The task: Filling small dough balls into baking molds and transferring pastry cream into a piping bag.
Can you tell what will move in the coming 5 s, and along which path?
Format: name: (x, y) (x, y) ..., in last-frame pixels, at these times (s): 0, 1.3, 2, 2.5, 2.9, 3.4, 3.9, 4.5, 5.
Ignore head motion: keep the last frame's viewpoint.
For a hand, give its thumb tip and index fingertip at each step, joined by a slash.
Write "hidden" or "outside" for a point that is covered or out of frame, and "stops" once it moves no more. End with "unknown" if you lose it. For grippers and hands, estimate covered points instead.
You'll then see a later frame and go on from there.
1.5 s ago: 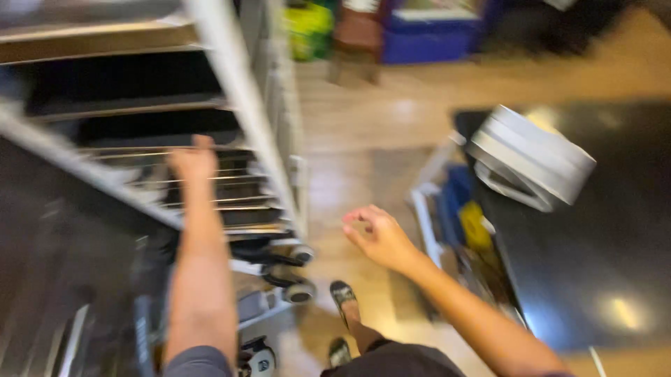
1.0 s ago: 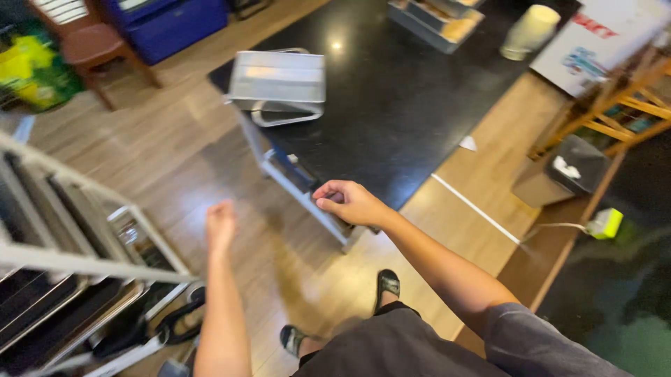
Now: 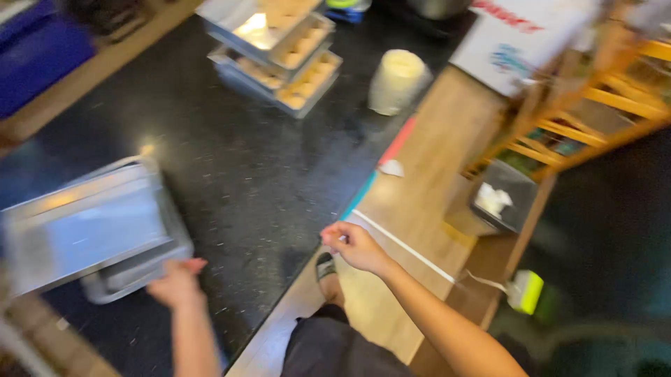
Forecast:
square-cornered aluminum baking pan: (86, 225) (560, 48) outside outside outside outside outside outside outside
rounded stainless steel tray: (128, 246) (526, 83) (549, 4) outside (549, 7) (554, 8) (534, 52) (529, 49) (530, 23)
left hand: (172, 259)/(161, 252) (420, 207)/(414, 203) (489, 89)/(487, 91) (497, 59)/(495, 63) (503, 53)/(503, 56) (515, 36)/(496, 37) (515, 26)/(506, 32) outside (502, 31)/(489, 10)
right hand: (325, 238)/(323, 237) (535, 95)/(533, 100) (549, 59)/(554, 58) (539, 60)/(530, 76) (530, 68)/(528, 78) (538, 67)/(526, 88) (549, 84)/(523, 100) (543, 79)/(524, 93) (536, 55)/(520, 66)

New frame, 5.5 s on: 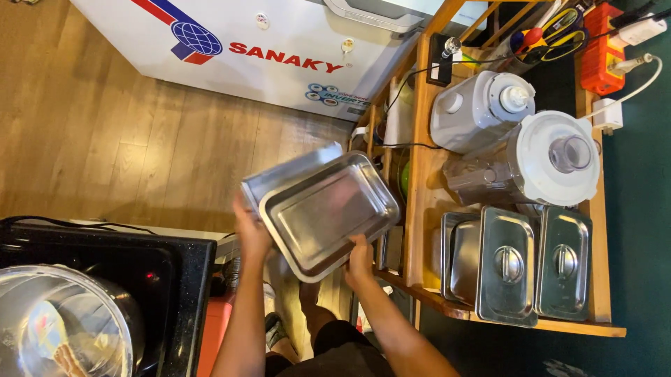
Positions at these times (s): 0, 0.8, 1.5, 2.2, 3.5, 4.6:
square-cornered aluminum baking pan: (288, 178) (339, 197) (309, 186) (301, 260) hidden hidden
rounded stainless steel tray: (329, 216) (386, 203) (382, 189) (395, 177) hidden hidden
left hand: (278, 216)/(247, 190) (287, 206)/(269, 176) (267, 200)/(235, 162) (256, 305)/(244, 289) outside outside
right hand: (354, 235)/(346, 236) (390, 228)/(368, 224) (402, 219)/(388, 215) (388, 189)/(365, 188) outside outside

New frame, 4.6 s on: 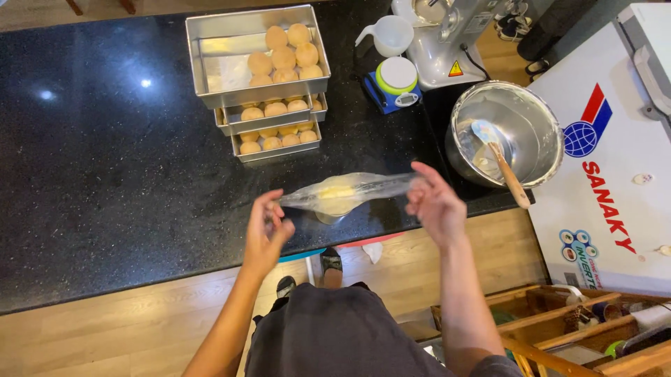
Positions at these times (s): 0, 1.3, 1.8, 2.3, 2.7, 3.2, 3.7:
clear piping bag of pastry cream: (338, 195) (338, 189) (344, 186) (335, 201) (336, 202) (331, 209) (326, 208)
left hand: (286, 216)/(284, 196) (335, 209)/(333, 181) (337, 204)/(333, 196) (337, 207)/(334, 202) (331, 204)/(332, 191) (316, 195)/(314, 192) (324, 221)/(316, 198)
right hand: (422, 194)/(406, 172) (346, 180)/(344, 176) (351, 179)/(360, 170) (350, 203)/(339, 192) (336, 201)/(330, 190) (328, 219)/(329, 196) (325, 210)/(328, 204)

